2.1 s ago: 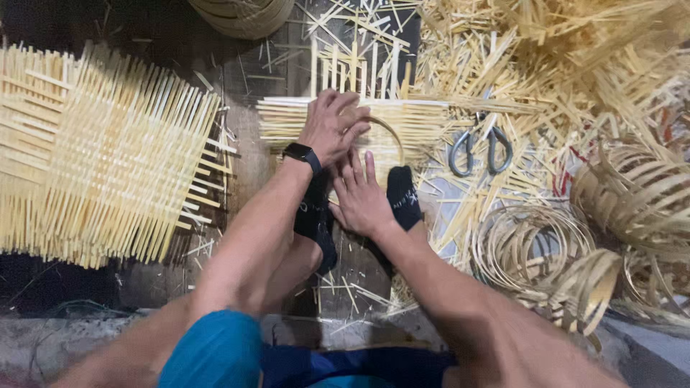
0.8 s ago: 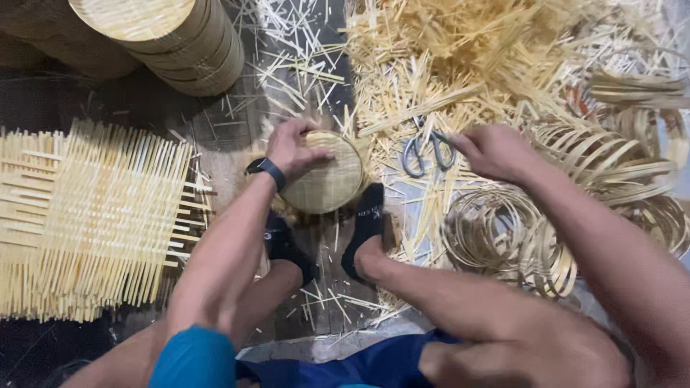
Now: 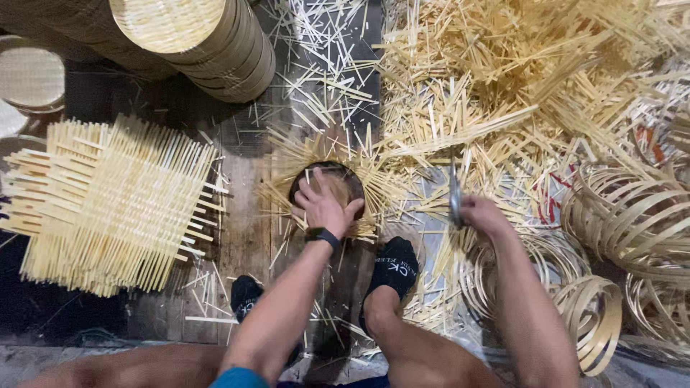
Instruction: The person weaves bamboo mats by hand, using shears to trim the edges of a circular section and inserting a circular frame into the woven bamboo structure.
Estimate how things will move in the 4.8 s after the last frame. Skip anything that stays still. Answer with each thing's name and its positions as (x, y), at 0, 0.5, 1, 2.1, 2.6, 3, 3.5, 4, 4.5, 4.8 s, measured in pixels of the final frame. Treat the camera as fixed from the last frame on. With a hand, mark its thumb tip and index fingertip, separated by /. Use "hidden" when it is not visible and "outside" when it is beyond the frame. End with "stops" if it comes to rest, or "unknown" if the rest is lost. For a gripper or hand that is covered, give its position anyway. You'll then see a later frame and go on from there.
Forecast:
metal shears: (455, 192) (442, 250) (409, 191) (405, 175) (427, 188) (422, 184) (421, 185) (420, 191) (407, 189) (408, 193)
woven bamboo mat: (329, 194) (346, 197) (349, 194) (351, 195) (346, 195) (349, 188) (350, 191) (351, 193) (353, 196) (345, 198)
round dark wooden mold: (328, 192) (344, 193) (347, 189) (357, 194) (354, 196) (353, 192) (352, 195) (350, 196) (354, 202) (344, 202)
left hand: (359, 203)/(314, 168) (361, 220)/(361, 170) (361, 215)/(351, 174) (381, 206)/(359, 167) (363, 223)/(358, 170) (367, 217)/(359, 172) (370, 213)/(343, 170) (365, 220)/(352, 171) (359, 232)/(364, 178) (370, 214)/(350, 170)
right hand: (449, 211)/(450, 209) (432, 261)/(450, 267) (416, 204)/(433, 194) (427, 195)/(435, 178) (437, 191)/(445, 186) (431, 187)/(438, 183) (426, 197)/(435, 184) (431, 203)/(446, 190) (414, 204)/(433, 194) (422, 204)/(433, 194)

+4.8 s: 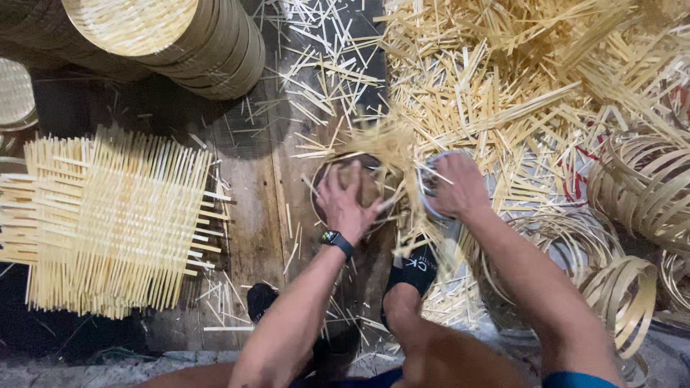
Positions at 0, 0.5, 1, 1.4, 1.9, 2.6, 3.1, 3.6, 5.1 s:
metal shears: (420, 175) (421, 176) (430, 173) (571, 181) (542, 107) (469, 146) stops
woven bamboo mat: (354, 189) (354, 196) hidden hidden hidden hidden hidden hidden (318, 165)
bamboo ring frame: (354, 194) (354, 197) (353, 194) (361, 188) (361, 196) (370, 195) (366, 195) (367, 193) (318, 165)
round dark wooden mold: (354, 193) (354, 197) (354, 193) (364, 186) (366, 193) (373, 193) (367, 194) (365, 192) (403, 234)
left hand: (382, 203)/(357, 158) (370, 225)/(379, 176) (368, 225)/(376, 177) (369, 192)/(338, 165) (346, 183)/(321, 154) (380, 154)/(374, 150) (327, 177)/(325, 177) (329, 199)/(331, 194) (345, 202)/(350, 183)
right hand: (437, 185)/(448, 173) (428, 182)/(432, 171) (438, 171)/(443, 168) (549, 184)/(578, 188) (537, 123)/(559, 129) (405, 189)/(409, 188) (400, 212)/(400, 214) (399, 215)/(398, 220) (432, 231)/(422, 217)

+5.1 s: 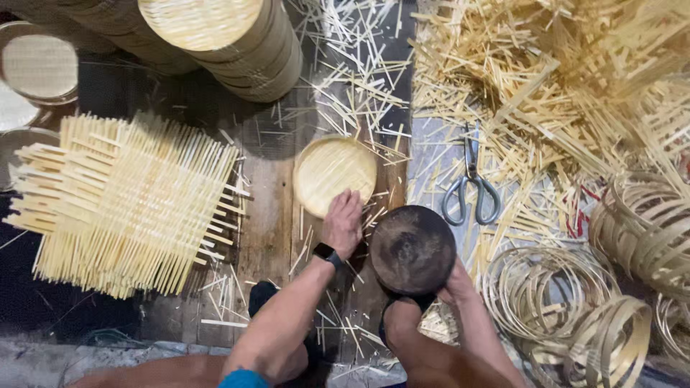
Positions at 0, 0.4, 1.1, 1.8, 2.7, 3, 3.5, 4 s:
woven bamboo mat: (335, 175) outside (218, 9) stops
bamboo ring frame: (335, 175) outside (202, 0) hidden hidden hidden hidden hidden
round dark wooden mold: (413, 250) (358, 198) (355, 195) (355, 195) hidden hidden hidden hidden
woven bamboo mat: (149, 205) (149, 205) (149, 205) (173, 186) (369, 186) (370, 187) (382, 176) (385, 175)
left hand: (358, 213)/(365, 195) (228, 42)/(235, 42) (221, 157)/(220, 130) (211, 219)/(219, 187) (353, 221)/(331, 194) (355, 223)/(345, 194) (380, 233)/(391, 204) (413, 226)/(419, 193)
right hand: (437, 251)/(427, 238) (403, 221)/(393, 230) (395, 221)/(386, 229) (407, 221)/(392, 225) (395, 227)/(417, 203) (395, 226)/(416, 203) (516, 258)/(541, 251) (634, 385)/(640, 386)

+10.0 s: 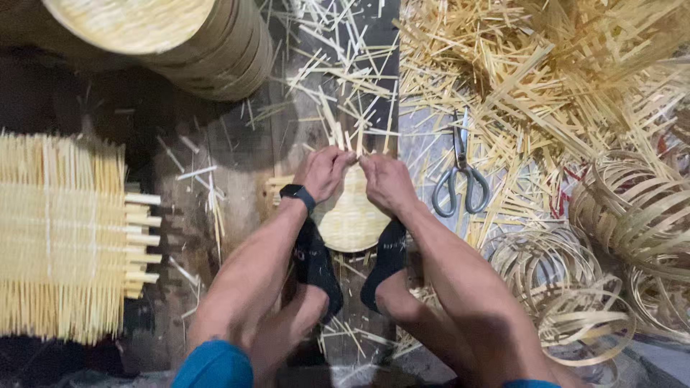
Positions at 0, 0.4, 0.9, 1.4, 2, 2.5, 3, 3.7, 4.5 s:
metal shears: (460, 168) (460, 168) (460, 168) (443, 183) (413, 219) (418, 205) (398, 189) (417, 193) (420, 199)
round dark wooden mold: hidden hidden (364, 215) (324, 201) (345, 207) (351, 208) (354, 212) (352, 212) (350, 218)
woven bamboo mat: (350, 205) (351, 196) (357, 203) (325, 201) (347, 207) (352, 208) (352, 212) (342, 212) (340, 210)
left hand: (350, 153)/(345, 157) (354, 152)/(338, 152) (360, 239)/(373, 239) (345, 215)/(307, 182) (371, 233)/(360, 193) (365, 232)/(371, 197) (354, 241)/(379, 209) (366, 228)/(365, 191) (373, 232)/(340, 197)
right hand: (362, 158)/(364, 163) (406, 131)/(398, 133) (476, 206)/(481, 202) (439, 209)/(446, 198) (408, 234)/(424, 211) (420, 218)/(441, 202) (415, 198)/(431, 188) (426, 205)/(442, 193) (438, 203)/(443, 192)

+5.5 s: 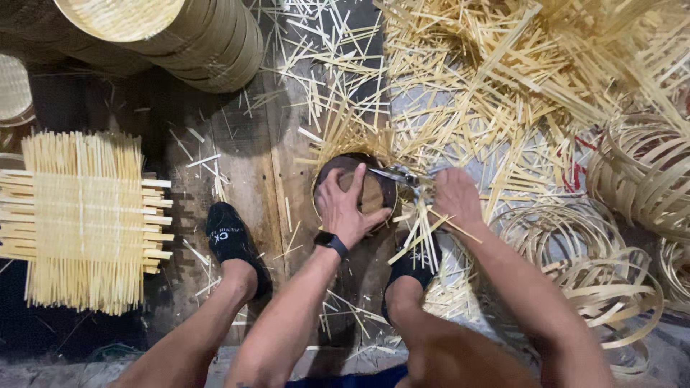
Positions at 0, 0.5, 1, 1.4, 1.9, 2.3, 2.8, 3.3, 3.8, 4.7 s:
metal shears: (412, 180) (421, 172) (422, 170) (420, 171) (416, 169) (458, 162) (475, 167) stops
round dark wooden mold: (356, 192) (354, 192) (352, 191) (354, 194) (352, 198) (358, 201) (358, 196) (362, 203) (355, 205) (377, 201)
woven bamboo mat: (356, 185) (354, 189) (352, 189) (354, 194) hidden hidden hidden hidden hidden (372, 185)
bamboo ring frame: (356, 193) (354, 192) (352, 191) (354, 194) (352, 198) (358, 201) (358, 197) (362, 204) (355, 207) (373, 187)
left hand: (385, 213)/(362, 163) (370, 227)/(376, 176) (379, 215)/(359, 165) (365, 232)/(373, 178) (346, 234)/(376, 192) (348, 237)/(381, 202) (354, 154)/(347, 152) (370, 160)/(365, 159) (321, 196)/(316, 194) (364, 198)/(353, 175)
right hand: (438, 194)/(442, 183) (444, 177)/(442, 176) (441, 179)/(443, 166) (431, 175)/(446, 169) (438, 178)/(446, 167) (465, 134)/(467, 140) (468, 196)/(484, 177) (397, 197)/(400, 199) (392, 209)/(392, 210) (369, 215)/(390, 191)

